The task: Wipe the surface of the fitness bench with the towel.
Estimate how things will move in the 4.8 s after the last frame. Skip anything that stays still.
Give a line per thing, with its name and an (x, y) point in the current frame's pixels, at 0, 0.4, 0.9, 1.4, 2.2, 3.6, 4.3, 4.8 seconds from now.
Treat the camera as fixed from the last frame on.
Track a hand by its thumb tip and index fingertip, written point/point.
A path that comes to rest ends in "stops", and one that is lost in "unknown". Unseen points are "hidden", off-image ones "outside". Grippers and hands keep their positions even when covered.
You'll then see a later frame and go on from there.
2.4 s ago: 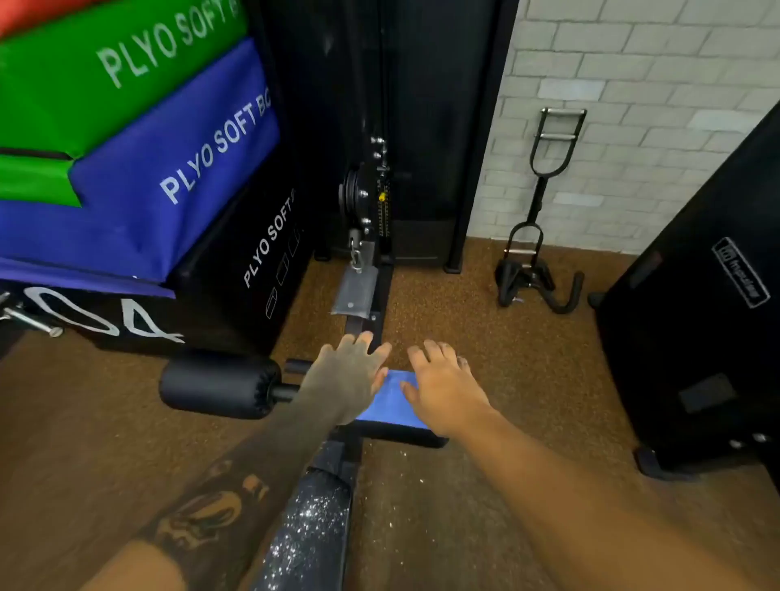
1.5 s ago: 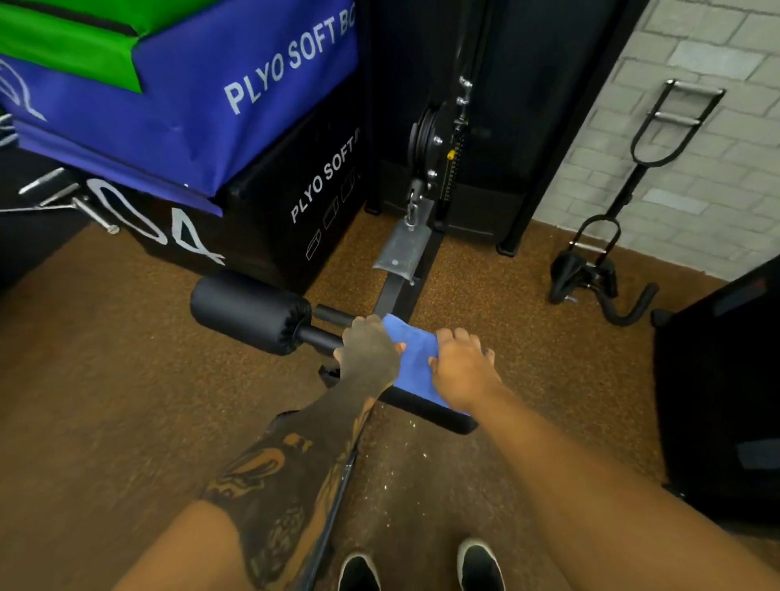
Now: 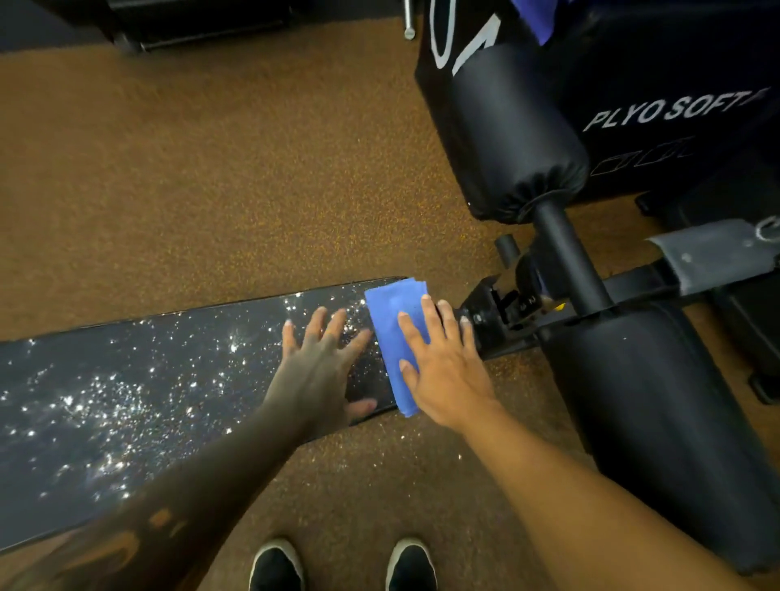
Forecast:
blue towel: (402, 341) (402, 344) (401, 329) (391, 338) (395, 336) (351, 347) (345, 351) (346, 369)
left hand: (377, 404)/(365, 330) (367, 417)/(348, 345) (365, 412)/(345, 341) (364, 414)/(343, 339) (357, 418)/(330, 333) (339, 425)/(303, 334) (324, 433)/(289, 334) (307, 446)/(289, 339)
right hand: (405, 360)/(406, 313) (381, 342)/(385, 300) (378, 341)/(380, 296) (387, 353)/(380, 309) (374, 348)/(379, 301) (340, 341)/(336, 301) (331, 359)/(329, 315) (343, 368)/(332, 330)

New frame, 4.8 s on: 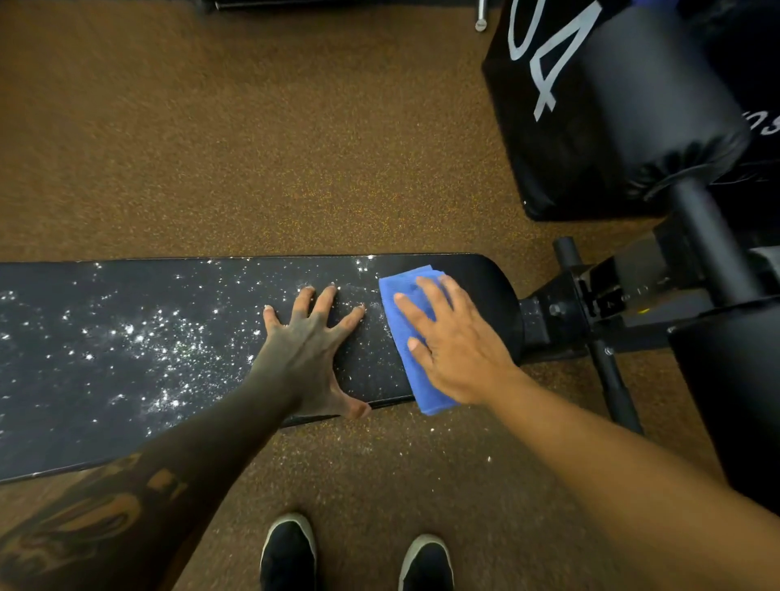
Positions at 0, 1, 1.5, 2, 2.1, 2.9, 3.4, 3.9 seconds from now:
blue towel: (422, 338) (410, 291) (375, 304) (390, 322) (396, 342) (410, 336) (367, 330) (368, 298)
left hand: (372, 413)/(360, 300) (361, 419)/(328, 295) (359, 419)/(322, 295) (354, 421)/(320, 296) (355, 421)/(324, 296) (351, 420)/(320, 298) (334, 399)/(287, 298) (321, 403)/(266, 299)
right hand: (415, 338)/(406, 296) (393, 277)/(401, 238) (363, 295)/(353, 257) (378, 319)/(377, 278) (391, 342)/(384, 300) (395, 333)/(406, 290) (355, 327)/(347, 282) (348, 288)/(353, 247)

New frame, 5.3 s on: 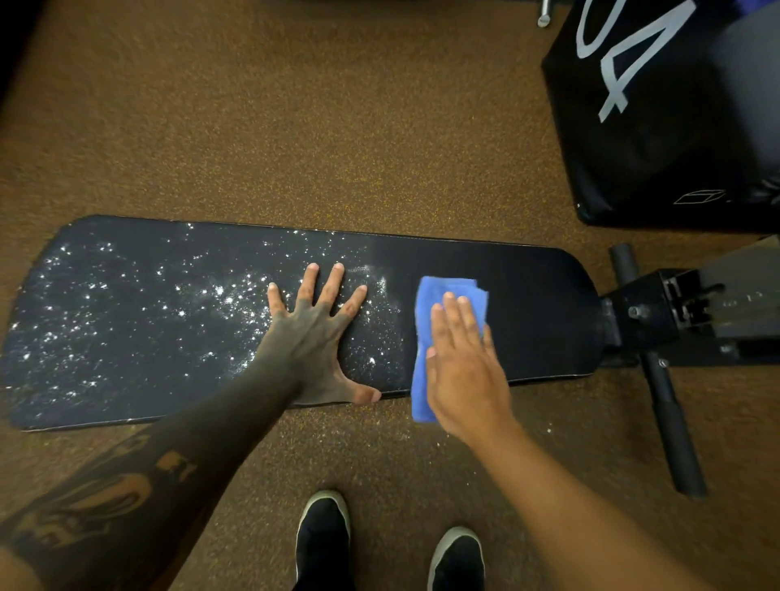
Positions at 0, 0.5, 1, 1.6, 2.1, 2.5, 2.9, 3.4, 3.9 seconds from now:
blue towel: (447, 349) (416, 361) (422, 315) (397, 296) (357, 301) (355, 286) (348, 265) (348, 259) (319, 262)
left hand: (382, 398)/(360, 279) (374, 399)/(347, 284) (365, 398)/(309, 293) (338, 400)/(293, 299) (334, 394)/(297, 285) (328, 401)/(292, 284) (317, 407)/(278, 285) stops
right hand: (436, 346)/(444, 304) (401, 373)/(410, 327) (409, 309)/(419, 269) (382, 289)/(381, 247) (343, 295)/(339, 254) (344, 277)/(342, 237) (337, 255)/(337, 218) (334, 245)/(334, 210) (307, 261)/(298, 222)

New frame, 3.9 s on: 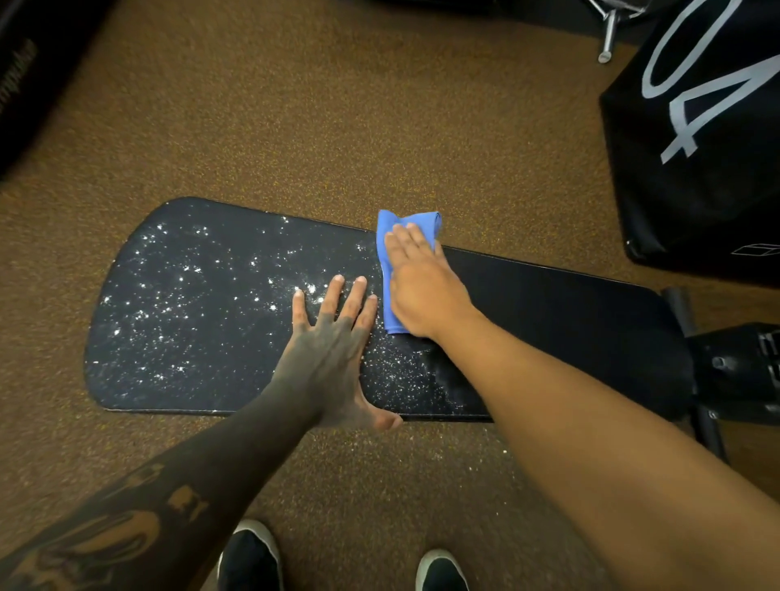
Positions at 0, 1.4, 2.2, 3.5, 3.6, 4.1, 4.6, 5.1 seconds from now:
blue towel: (409, 272) (464, 381) (414, 384) (386, 328) (406, 311) (395, 283) (388, 276) (349, 288)
left hand: (408, 423)/(372, 289) (382, 425)/(372, 296) (366, 428)/(356, 298) (352, 428)/(330, 292) (353, 429)/(329, 292) (353, 428)/(331, 291) (352, 427)/(317, 290) (342, 426)/(303, 287)
right hand: (399, 270)/(394, 229) (441, 386)/(455, 345) (393, 396)/(402, 347) (392, 317)/(379, 266) (414, 301)/(401, 253) (399, 275)/(393, 229) (397, 262)/(383, 217) (360, 281)/(329, 241)

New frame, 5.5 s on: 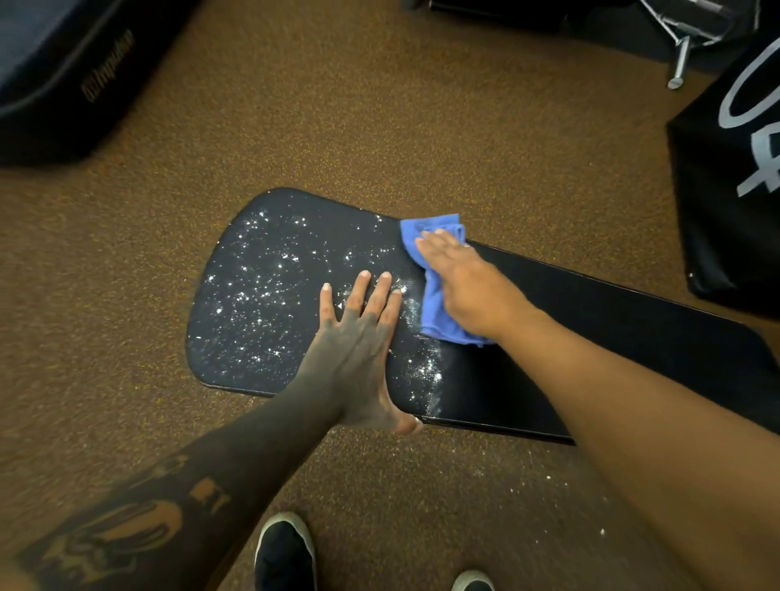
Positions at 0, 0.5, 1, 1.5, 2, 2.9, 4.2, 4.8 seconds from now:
blue towel: (442, 280) (462, 278) (436, 351) (435, 366) (445, 372) (391, 381) (378, 338) (404, 313)
left hand: (429, 428)/(395, 286) (427, 430)/(394, 286) (394, 426)/(393, 287) (389, 426)/(386, 288) (378, 427)/(378, 292) (359, 422)/(372, 293) (346, 416)/(342, 277) (349, 414)/(344, 274)
right hand: (457, 274)/(426, 236) (473, 270)/(452, 231) (450, 359)/(428, 305) (433, 373)/(431, 321) (425, 362)/(453, 319) (378, 392)/(385, 341) (382, 333)/(374, 285) (415, 309)/(403, 263)

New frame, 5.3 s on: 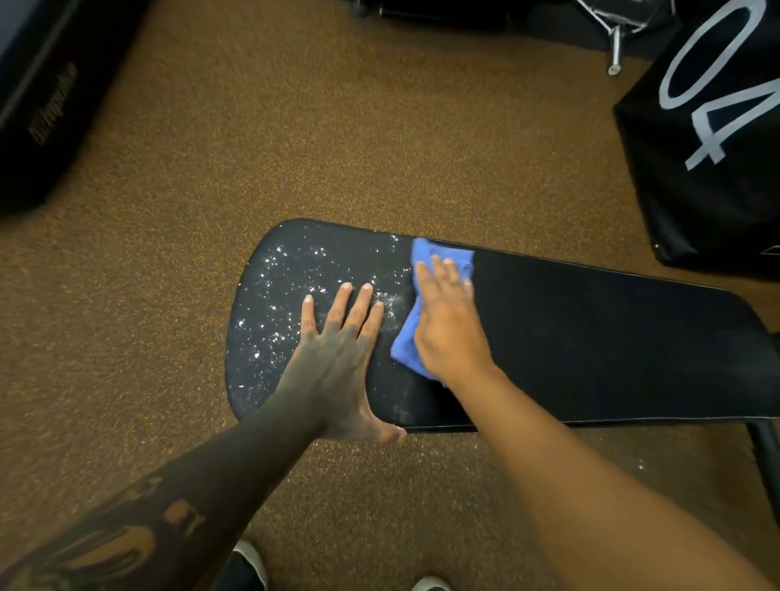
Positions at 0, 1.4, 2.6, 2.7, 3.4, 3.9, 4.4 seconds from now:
blue towel: (433, 310) (397, 260) (342, 275) (357, 264) (337, 252) (332, 271) (332, 260)
left hand: (410, 435)/(377, 298) (403, 433)/(358, 298) (372, 416)/(315, 295) (373, 415)/(317, 295) (370, 417)/(313, 296) (370, 414)/(313, 296) (295, 311)/(240, 267)
right hand: (434, 309)/(422, 261) (404, 250)/(378, 217) (340, 262)/(320, 225) (356, 244)/(336, 214) (328, 234)/(312, 207) (321, 258)/(303, 231) (331, 244)/(291, 211)

